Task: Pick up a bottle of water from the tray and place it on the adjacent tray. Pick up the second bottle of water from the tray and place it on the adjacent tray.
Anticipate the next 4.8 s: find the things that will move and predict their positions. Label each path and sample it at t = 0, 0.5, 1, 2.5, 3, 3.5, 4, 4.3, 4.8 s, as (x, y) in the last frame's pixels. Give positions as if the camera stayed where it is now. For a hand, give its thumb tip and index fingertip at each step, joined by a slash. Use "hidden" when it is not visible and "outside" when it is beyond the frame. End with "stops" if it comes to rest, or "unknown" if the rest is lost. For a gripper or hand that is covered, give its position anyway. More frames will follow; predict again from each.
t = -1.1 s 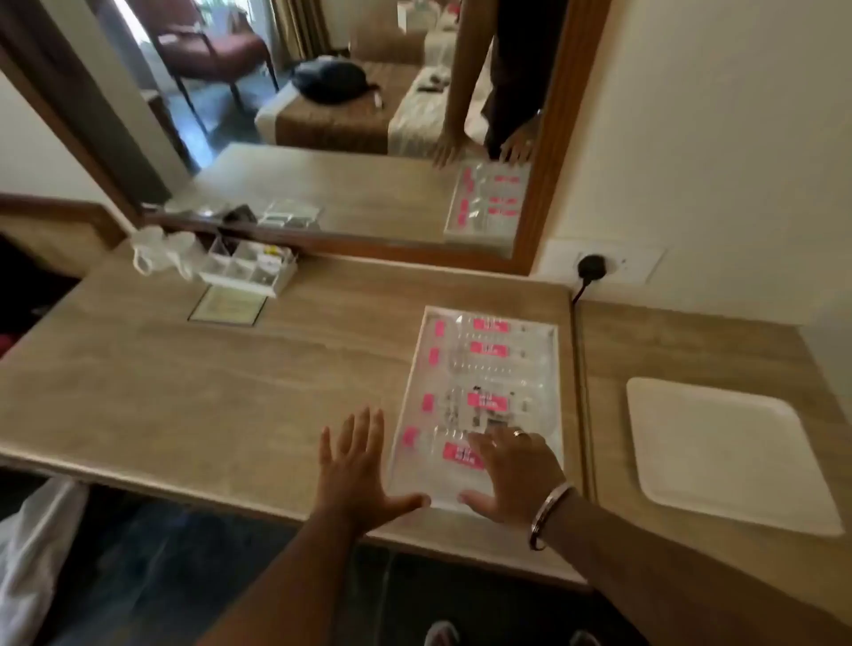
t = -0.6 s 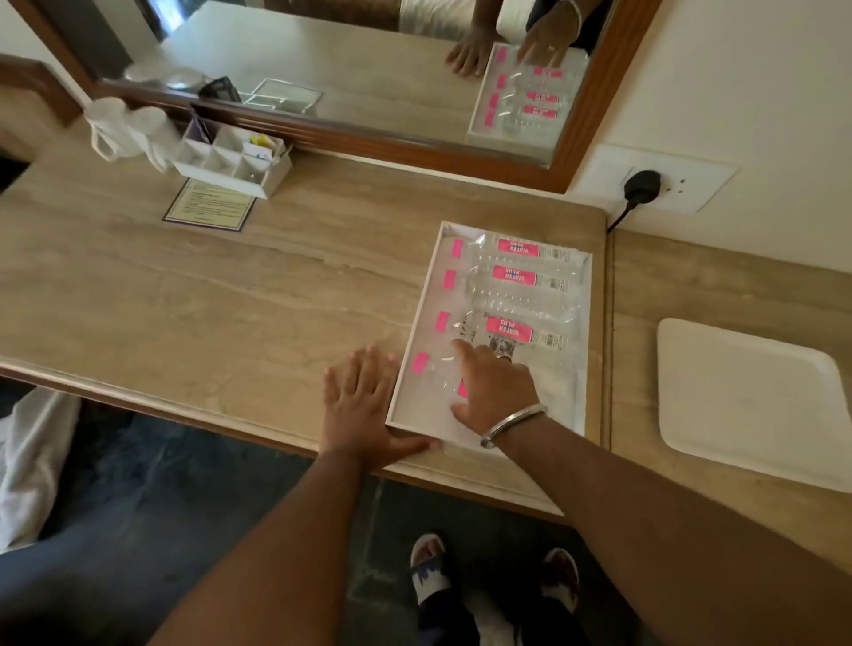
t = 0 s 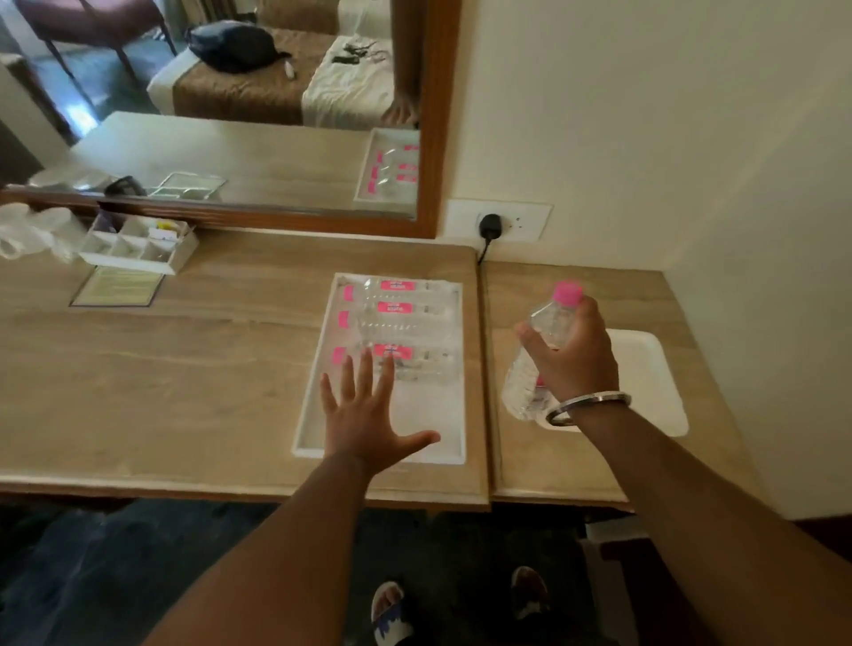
clear water bottle with pink cap: (542, 353) (640, 338) (595, 331) stops
clear water bottle with pink cap: (394, 358) (394, 358) (394, 358) (394, 358) (396, 362) (461, 351) (666, 390) (675, 356) (642, 339)
left hand: (437, 435)/(385, 351) (595, 457)/(521, 384) (580, 450)/(516, 394) (323, 471)/(270, 390) (329, 458)/(283, 390) (345, 455)/(288, 387) (601, 474)/(531, 393) (589, 475)/(520, 399) (591, 472)/(520, 403)
right hand: (520, 326)/(556, 296) (624, 318)/(662, 309) (577, 316)/(615, 305) (378, 393)/(380, 338) (356, 375)/(357, 344) (438, 348)/(460, 315) (653, 372)/(686, 347) (662, 333)/(706, 323) (646, 302)/(674, 307)

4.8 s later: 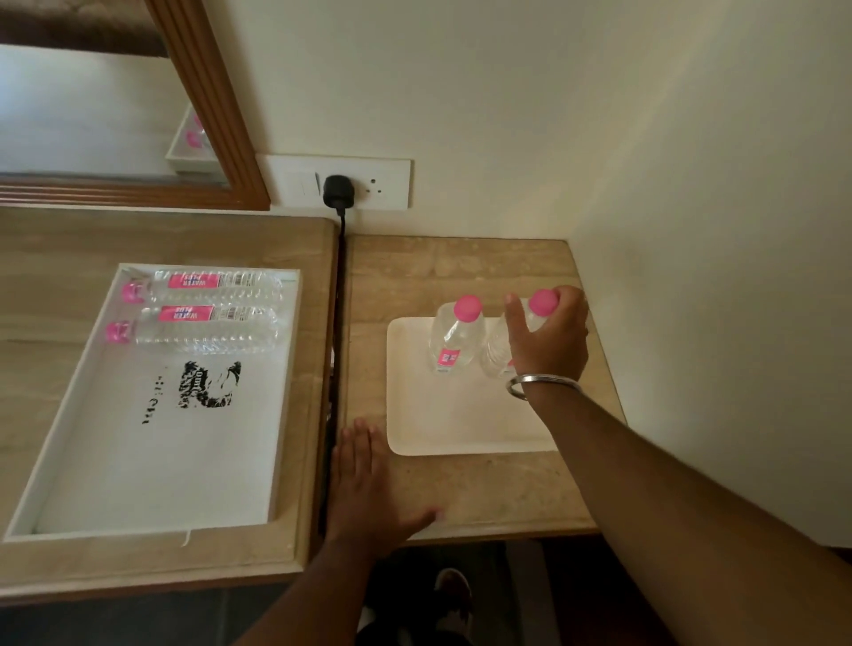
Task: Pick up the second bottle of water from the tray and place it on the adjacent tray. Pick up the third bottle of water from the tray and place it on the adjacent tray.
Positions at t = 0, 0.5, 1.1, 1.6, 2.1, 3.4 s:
clear water bottle with pink cap: (197, 328) (197, 328) (197, 328) (196, 335) (221, 360) (488, 396)
left hand: (446, 510)/(371, 423) (439, 547)/(373, 438) (29, 562)/outside (64, 536)/(21, 437) (112, 546)/(34, 449) (443, 526)/(374, 429)
right hand: (507, 295)/(546, 298) (486, 393)/(512, 394) (129, 401)/(127, 328) (150, 360)/(134, 323) (176, 346)/(223, 303) (454, 374)/(510, 359)

